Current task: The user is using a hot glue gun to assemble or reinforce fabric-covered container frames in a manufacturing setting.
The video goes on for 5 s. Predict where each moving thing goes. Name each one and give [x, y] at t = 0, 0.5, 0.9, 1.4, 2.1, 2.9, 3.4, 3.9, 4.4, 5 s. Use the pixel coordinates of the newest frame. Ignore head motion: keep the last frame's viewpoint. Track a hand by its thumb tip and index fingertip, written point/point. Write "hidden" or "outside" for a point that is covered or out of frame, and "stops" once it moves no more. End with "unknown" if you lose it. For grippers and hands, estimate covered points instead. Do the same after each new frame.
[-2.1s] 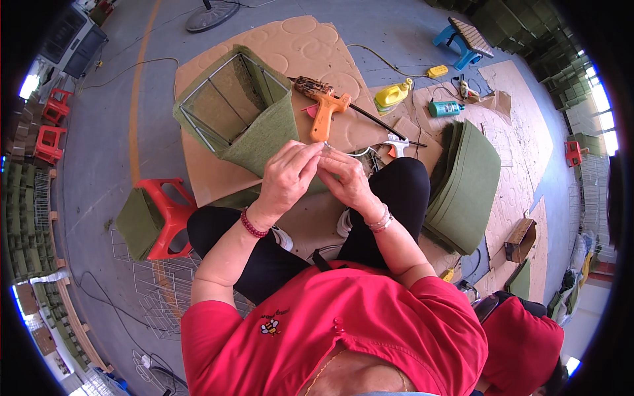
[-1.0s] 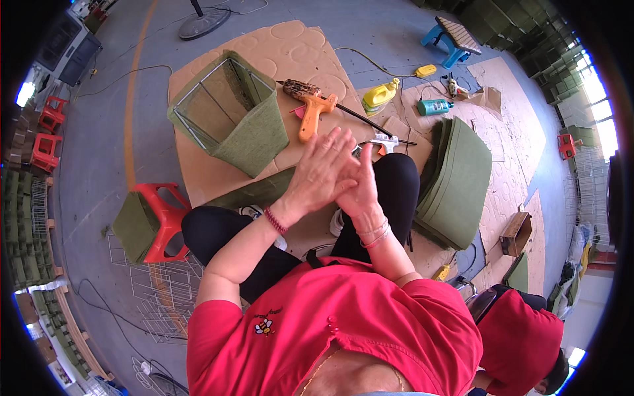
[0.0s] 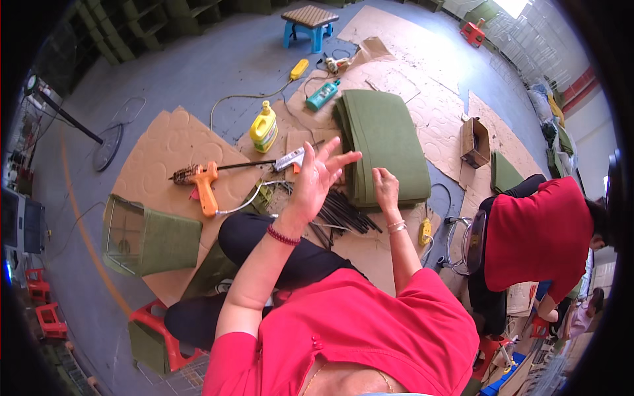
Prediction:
orange hot glue gun: [202, 176] [202, 176] [202, 176] [202, 176] [202, 176] [202, 176] [202, 176] [202, 176] [200, 176] [190, 143]
green fabric-covered wire basket frame: [149, 238] [149, 238] [149, 238] [149, 238] [149, 238] [142, 239] [140, 239] [139, 240] [133, 242] [133, 242]
left hand: [303, 138]/[336, 139] [286, 159]/[300, 136] [304, 167]/[304, 147] [237, 249]/[221, 234] [116, 281]/[110, 266] [100, 251]/[104, 247] [111, 278]/[123, 260] [126, 272]/[131, 259] [126, 277]/[114, 271] [155, 257]/[132, 250]
right hand: [367, 168]/[367, 169] [327, 154]/[321, 151] [323, 158]/[319, 156] [272, 152]/[266, 141] [162, 206]/[159, 194] [165, 227]/[163, 188] [153, 229]/[152, 185] [143, 204]/[146, 181] [200, 191]/[216, 181] [194, 159]/[199, 153]

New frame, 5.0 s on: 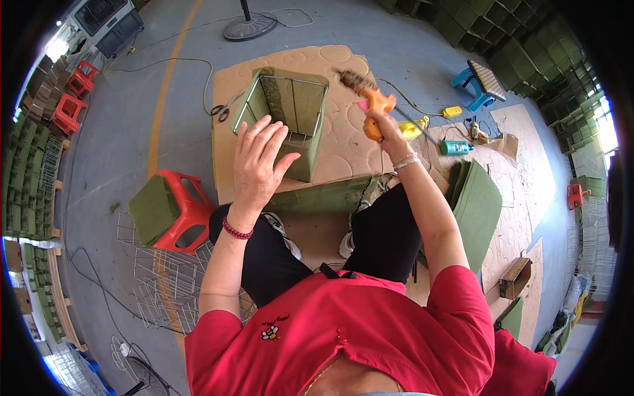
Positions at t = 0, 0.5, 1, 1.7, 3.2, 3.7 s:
orange hot glue gun: [372, 98] [420, 77] [378, 85] [319, 103] [301, 109] [303, 100]
left hand: [292, 154]/[285, 128] [269, 139]/[255, 119] [240, 114]/[235, 108] [228, 124]/[227, 111] stops
right hand: [365, 112]/[368, 110] [428, 96]/[409, 84] [388, 109]/[366, 104] [311, 123]/[308, 128] [293, 132]/[293, 135] [295, 123]/[298, 130]

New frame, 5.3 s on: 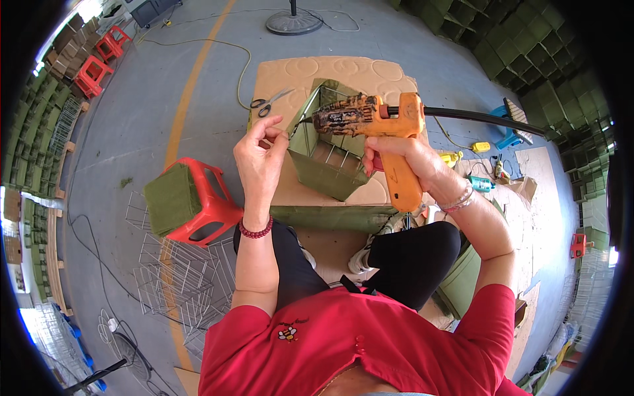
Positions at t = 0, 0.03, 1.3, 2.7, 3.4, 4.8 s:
orange hot glue gun: [382, 122] [384, 120] [381, 124] [352, 193] [354, 201] [383, 212]
green fabric-covered wire basket frame: [332, 141] [332, 140] hidden [322, 162] [321, 169] [322, 174]
right hand: [369, 140]/[368, 145] [370, 139]/[368, 143] [367, 142]/[370, 150] [345, 228]/[345, 216] [345, 234]/[348, 224] [374, 246]/[375, 232]

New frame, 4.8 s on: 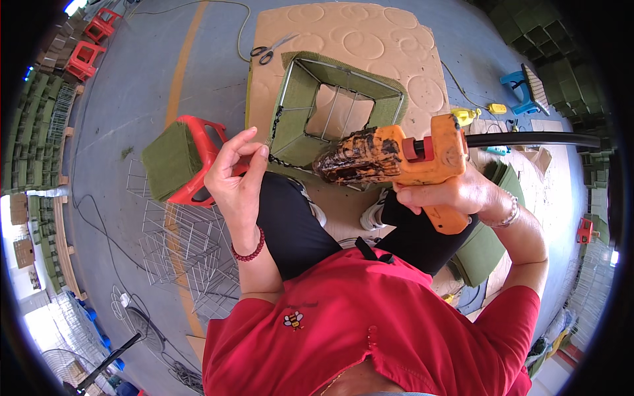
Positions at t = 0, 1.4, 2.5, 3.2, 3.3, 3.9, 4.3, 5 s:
orange hot glue gun: [408, 160] [424, 168] [435, 182] [442, 193] [443, 190] [454, 202] [461, 206] [472, 196]
green fabric-covered wire basket frame: [335, 117] [334, 118] [334, 122] [337, 125] [336, 124] [337, 129] [336, 132] [335, 127]
left hand: [263, 148]/[252, 128] [264, 147]/[254, 127] [263, 150]/[252, 132] [266, 155]/[256, 136] [265, 156]/[255, 138] [267, 165]/[257, 149] [267, 167]/[255, 152] [265, 164]/[253, 147]
right hand: [399, 201]/[398, 185] [415, 207]/[418, 196] [426, 221]/[423, 186] [436, 234]/[436, 210] [437, 233]/[437, 212] [449, 247]/[454, 209] [457, 250]/[462, 200] [465, 240]/[469, 213]

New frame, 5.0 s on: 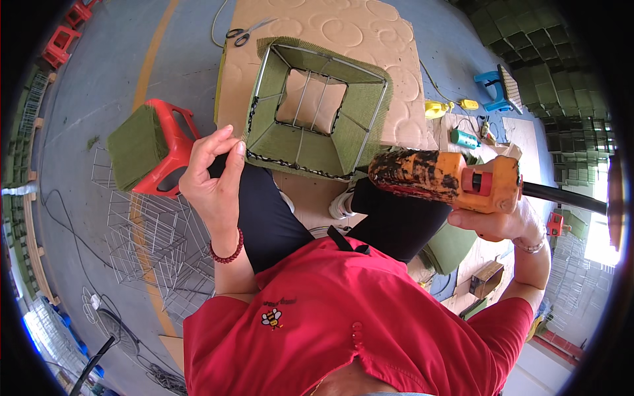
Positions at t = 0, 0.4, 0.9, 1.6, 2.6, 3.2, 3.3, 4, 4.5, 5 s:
orange hot glue gun: [454, 181] [453, 182] [462, 169] [463, 159] [468, 152] [470, 151] [467, 153] [470, 142] [469, 142] [468, 89]
right hand: [449, 224]/[450, 198] [451, 222]/[454, 201] [455, 207]/[456, 187] [456, 196]/[453, 181] [456, 193]/[453, 170] [455, 193]/[452, 171] [456, 189]/[453, 168] [459, 177]/[458, 157] [458, 176]/[457, 158] [475, 101]/[454, 92]

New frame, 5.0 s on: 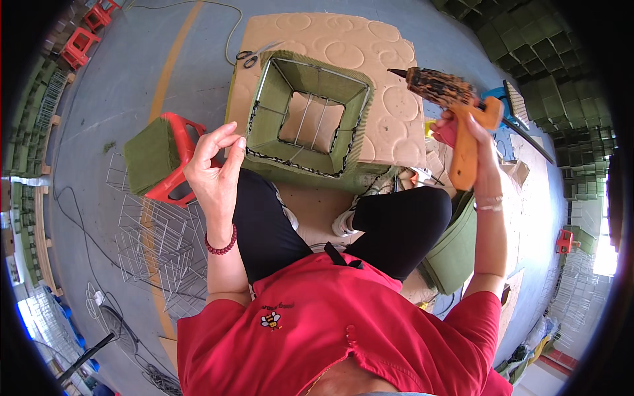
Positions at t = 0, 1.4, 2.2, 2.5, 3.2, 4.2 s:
orange hot glue gun: [460, 104] [410, 111] [410, 111] [410, 111] [410, 111] hidden
green fabric-covered wire basket frame: [308, 116] [314, 91] [314, 91] [314, 91] [314, 91] [307, 93]
left hand: [240, 141]/[231, 124] [281, 126]/[280, 103] [303, 116]/[307, 107] [292, 155]/[302, 144] [297, 120]/[303, 98] [291, 138]/[296, 126]
right hand: [465, 115]/[446, 108] [382, 58]/[381, 43] [342, 35]/[341, 27] [349, 171]/[337, 151] [336, 121]/[330, 102] [347, 86]/[346, 71]

